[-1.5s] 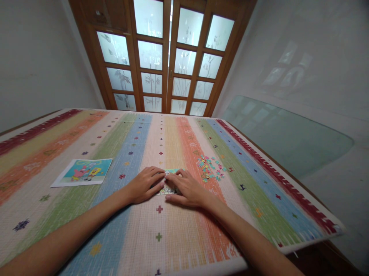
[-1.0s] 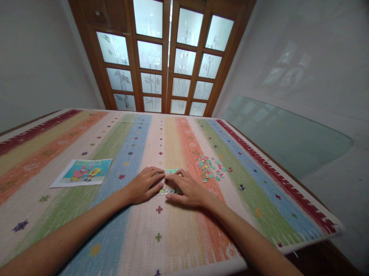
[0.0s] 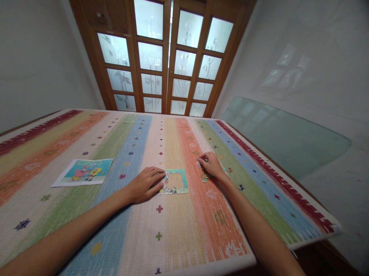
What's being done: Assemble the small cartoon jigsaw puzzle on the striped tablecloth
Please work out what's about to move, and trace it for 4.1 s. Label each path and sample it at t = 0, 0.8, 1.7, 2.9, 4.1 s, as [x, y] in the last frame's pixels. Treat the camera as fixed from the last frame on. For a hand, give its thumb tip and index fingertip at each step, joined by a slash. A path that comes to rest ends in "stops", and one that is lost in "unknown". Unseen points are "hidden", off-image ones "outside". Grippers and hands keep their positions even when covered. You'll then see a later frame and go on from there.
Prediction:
small jigsaw piece: [199, 159] [167, 185] stops
left hand: [162, 184]/[167, 179] [163, 190]/[168, 179] [163, 190]/[168, 180] [162, 188]/[166, 178] [161, 193]/[169, 185]
right hand: [200, 159]/[199, 161] [170, 184]/[167, 186] [168, 191]/[165, 192] [172, 194]/[166, 192] [172, 193]/[167, 193]

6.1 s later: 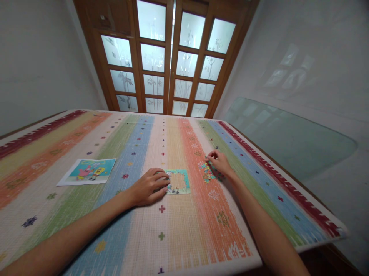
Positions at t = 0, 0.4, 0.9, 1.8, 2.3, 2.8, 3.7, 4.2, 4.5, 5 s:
small jigsaw piece: [207, 157] [185, 169] [174, 174] [171, 177] [171, 177] hidden hidden hidden hidden hidden
right hand: [207, 156]/[206, 158] [184, 169]/[183, 171] [177, 178]/[172, 177] [174, 185]/[168, 183] [175, 183]/[169, 177] [217, 156]/[210, 156] [212, 166]/[209, 164] [216, 171]/[212, 170] [228, 168]/[224, 167] [229, 170]/[226, 166]

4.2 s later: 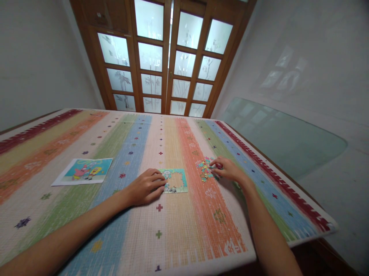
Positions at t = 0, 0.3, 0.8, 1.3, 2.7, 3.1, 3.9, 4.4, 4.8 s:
small jigsaw piece: hidden [223, 166] [224, 166] [223, 167] [192, 179] [171, 179] stops
right hand: [213, 170]/[209, 169] [225, 166]/[221, 166] [226, 168]/[223, 165] [225, 168]/[222, 168] [194, 179]/[193, 180] [174, 181]/[172, 181] [170, 183]/[171, 184] stops

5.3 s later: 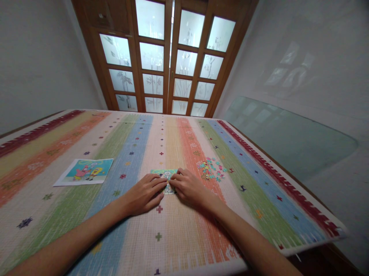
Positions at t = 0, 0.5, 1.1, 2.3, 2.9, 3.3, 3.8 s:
small jigsaw piece: hidden hidden hidden [210, 165] [195, 168] [173, 184] [170, 187]
right hand: [173, 187]/[170, 188] [177, 187]/[176, 192] [177, 186]/[174, 191] [212, 166]/[211, 168] [197, 168]/[195, 168] [175, 185]/[170, 187] [172, 189]/[169, 189]

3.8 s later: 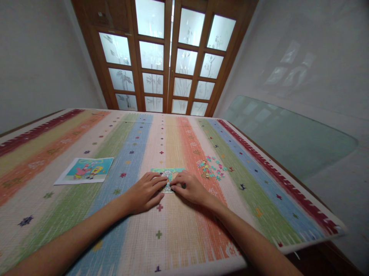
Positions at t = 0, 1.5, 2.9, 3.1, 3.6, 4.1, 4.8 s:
left hand: [163, 194]/[171, 185] [163, 194]/[170, 186] [164, 196]/[170, 190] [163, 195]/[170, 187] [161, 193]/[168, 178] [161, 194]/[171, 187] [161, 193]/[170, 186]
right hand: [172, 187]/[170, 188] [173, 197]/[169, 194] [174, 194]/[170, 193] [175, 193]/[170, 193] [175, 190]/[170, 191] [175, 190]/[170, 191] [185, 179]/[181, 181]

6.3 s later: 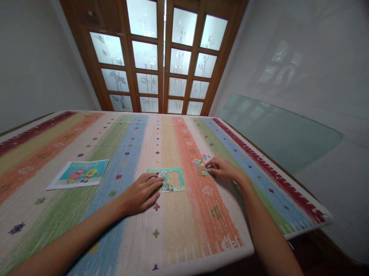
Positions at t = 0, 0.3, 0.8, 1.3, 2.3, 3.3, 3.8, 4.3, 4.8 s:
small jigsaw piece: [206, 169] [205, 168] [206, 167] [205, 167] [166, 180] [163, 178] stops
left hand: [157, 193]/[167, 186] [158, 194]/[167, 186] [157, 193]/[166, 187] [157, 193]/[165, 187] [158, 192]/[165, 187] [157, 192]/[164, 189] [158, 193]/[166, 184] [157, 191]/[164, 180] [157, 191]/[162, 179]
right hand: [207, 170]/[205, 169] [205, 169]/[205, 169] [207, 169]/[206, 168] [206, 169]/[206, 169] [169, 181]/[168, 181] [164, 188]/[162, 184] stops

